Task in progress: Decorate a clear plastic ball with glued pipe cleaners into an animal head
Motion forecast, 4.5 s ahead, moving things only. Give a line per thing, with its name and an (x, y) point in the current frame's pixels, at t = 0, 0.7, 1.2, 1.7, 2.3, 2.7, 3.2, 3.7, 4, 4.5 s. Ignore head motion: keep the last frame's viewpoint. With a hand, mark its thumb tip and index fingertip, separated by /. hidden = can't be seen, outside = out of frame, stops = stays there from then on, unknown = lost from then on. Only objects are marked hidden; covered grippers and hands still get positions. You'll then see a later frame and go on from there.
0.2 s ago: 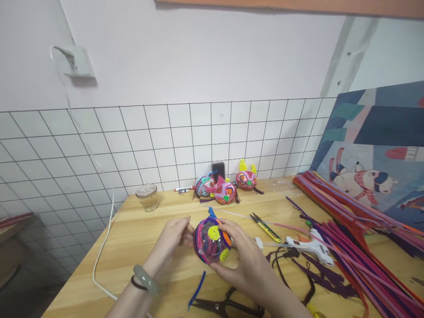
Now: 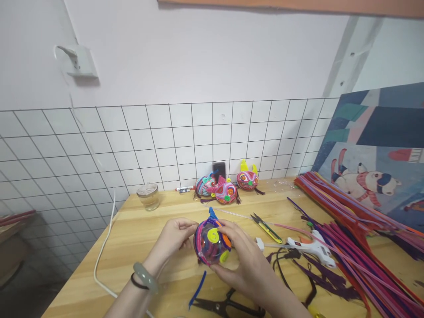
left hand: (203, 224)/(197, 234) (210, 244)/(211, 213) (211, 243)/(213, 214) (212, 245)/(215, 214) (211, 247)/(215, 216) (194, 218)/(195, 218) (184, 205)/(195, 224) (215, 249)/(212, 212) (215, 242)/(213, 212) (212, 237)/(211, 211)
right hand: (217, 259)/(216, 232) (214, 258)/(214, 236) (216, 255)/(214, 233) (217, 255)/(215, 232) (217, 255)/(215, 231) (217, 256)/(218, 230) (217, 258)/(215, 232) (214, 258)/(215, 234) (216, 260)/(214, 230) (230, 239)/(220, 230)

